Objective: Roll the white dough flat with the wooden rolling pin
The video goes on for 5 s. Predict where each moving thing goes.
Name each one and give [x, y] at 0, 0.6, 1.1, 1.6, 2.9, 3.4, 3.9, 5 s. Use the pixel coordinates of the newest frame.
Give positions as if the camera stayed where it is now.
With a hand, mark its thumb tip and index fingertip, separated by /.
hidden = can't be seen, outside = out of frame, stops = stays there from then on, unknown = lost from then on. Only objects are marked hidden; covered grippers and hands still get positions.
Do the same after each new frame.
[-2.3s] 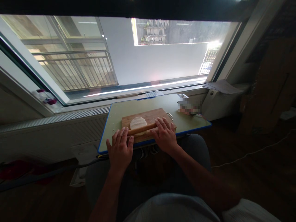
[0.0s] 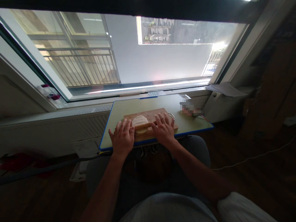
wooden rolling pin: [143, 126] [142, 123] [140, 120] [141, 118] [142, 120] [141, 117] [142, 119] [143, 127]
left hand: [133, 127]/[131, 120] [132, 121]/[132, 117] [132, 115]/[133, 116] [132, 114]/[133, 116] [132, 115]/[133, 115] [134, 114]/[133, 113] [133, 114]/[134, 114] [133, 130]/[132, 123]
right hand: [152, 123]/[155, 115] [150, 117]/[150, 116] unknown

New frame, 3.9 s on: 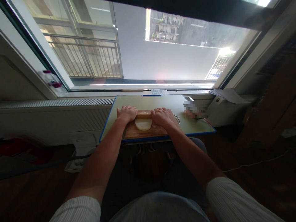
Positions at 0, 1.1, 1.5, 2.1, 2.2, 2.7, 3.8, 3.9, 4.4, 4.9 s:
wooden rolling pin: [144, 116] [146, 124] [146, 125] [144, 121] [144, 122] [146, 126] [146, 127] [146, 127] [145, 123] [144, 121]
left hand: [136, 110]/[137, 110] [135, 126]/[135, 119] [135, 130]/[134, 121] [135, 118]/[135, 115] [135, 120]/[134, 116] [135, 134]/[134, 125] [136, 133]/[134, 124] [136, 131]/[134, 122] [136, 120]/[135, 116] [136, 116]/[136, 114]
right hand: [152, 113]/[153, 114] [155, 128]/[157, 119] [154, 133]/[158, 122] [152, 121]/[155, 115] [153, 123]/[156, 115] [155, 132]/[158, 123] [154, 134]/[158, 123] [153, 131]/[158, 121] [152, 120]/[155, 115] [150, 115]/[153, 116]

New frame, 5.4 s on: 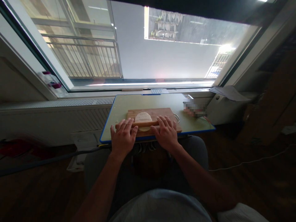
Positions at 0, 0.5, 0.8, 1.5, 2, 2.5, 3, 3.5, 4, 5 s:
wooden rolling pin: [146, 124] [145, 122] [144, 119] [144, 117] [144, 119] [145, 122] [145, 124] [144, 120] [143, 115] [144, 120]
left hand: [136, 126]/[134, 119] [135, 120]/[134, 115] [136, 113]/[136, 111] [136, 110]/[136, 112] [136, 114]/[136, 114] [136, 122]/[134, 116] [136, 128]/[134, 119] [136, 116]/[135, 112] [136, 109]/[136, 110] [136, 117]/[134, 113]
right hand: [153, 126]/[156, 118] [152, 120]/[155, 115] [150, 114]/[152, 114] [151, 114]/[151, 114] [150, 114]/[152, 116] [152, 121]/[156, 115] [153, 127]/[157, 117] [150, 115]/[153, 112] [150, 112]/[147, 110] [150, 116]/[154, 112]

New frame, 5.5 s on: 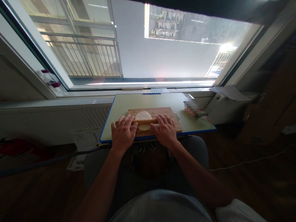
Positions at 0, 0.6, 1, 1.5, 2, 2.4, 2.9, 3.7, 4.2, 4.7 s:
wooden rolling pin: [146, 122] [145, 120] [144, 118] [144, 119] [144, 116] [145, 118] [146, 121] [146, 121] [145, 119] [144, 116]
left hand: [136, 123]/[134, 117] [136, 118]/[135, 113] [136, 116]/[135, 112] [136, 117]/[136, 113] [136, 110]/[136, 111] [136, 117]/[135, 113] [136, 125]/[134, 116] [136, 125]/[134, 117] [136, 118]/[135, 112] [136, 110]/[137, 110]
right hand: [152, 124]/[155, 115] [151, 118]/[154, 112] [151, 115]/[153, 112] [151, 115]/[153, 112] [150, 113]/[150, 112] [151, 116]/[154, 111] [153, 123]/[156, 115] [154, 125]/[156, 116] [152, 118]/[155, 112] unknown

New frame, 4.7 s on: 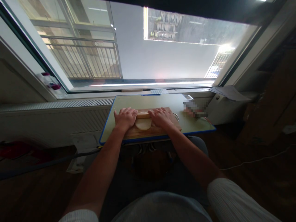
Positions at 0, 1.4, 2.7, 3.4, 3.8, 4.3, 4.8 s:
left hand: [136, 111]/[136, 111] [136, 117]/[136, 112] [137, 112]/[135, 109] [137, 109]/[137, 110] [137, 110]/[137, 111] [136, 114]/[136, 111] [136, 120]/[135, 114]

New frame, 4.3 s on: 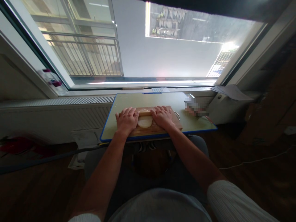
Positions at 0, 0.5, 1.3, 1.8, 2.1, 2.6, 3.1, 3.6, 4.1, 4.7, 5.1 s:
wooden rolling pin: [145, 114] [145, 116] [146, 117] [145, 117] [146, 119] [147, 121] [146, 119] [145, 116] [146, 118] [147, 124] [147, 124]
left hand: [137, 112]/[137, 109] [137, 118]/[136, 112] [136, 114]/[136, 115] [135, 111]/[136, 110] [137, 114]/[135, 112] [137, 123]/[134, 115] [136, 115]/[135, 112] [136, 109]/[137, 110] [136, 114]/[136, 113] [137, 129]/[135, 120] [137, 129]/[135, 120]
right hand: [152, 110]/[153, 109] [154, 116]/[156, 110] [155, 113]/[156, 114] [155, 111]/[155, 113] [155, 115]/[157, 111] [156, 123]/[160, 115] [154, 115]/[157, 111] [153, 111]/[153, 113] [154, 114]/[156, 111] [157, 128]/[160, 118] [157, 128]/[160, 118]

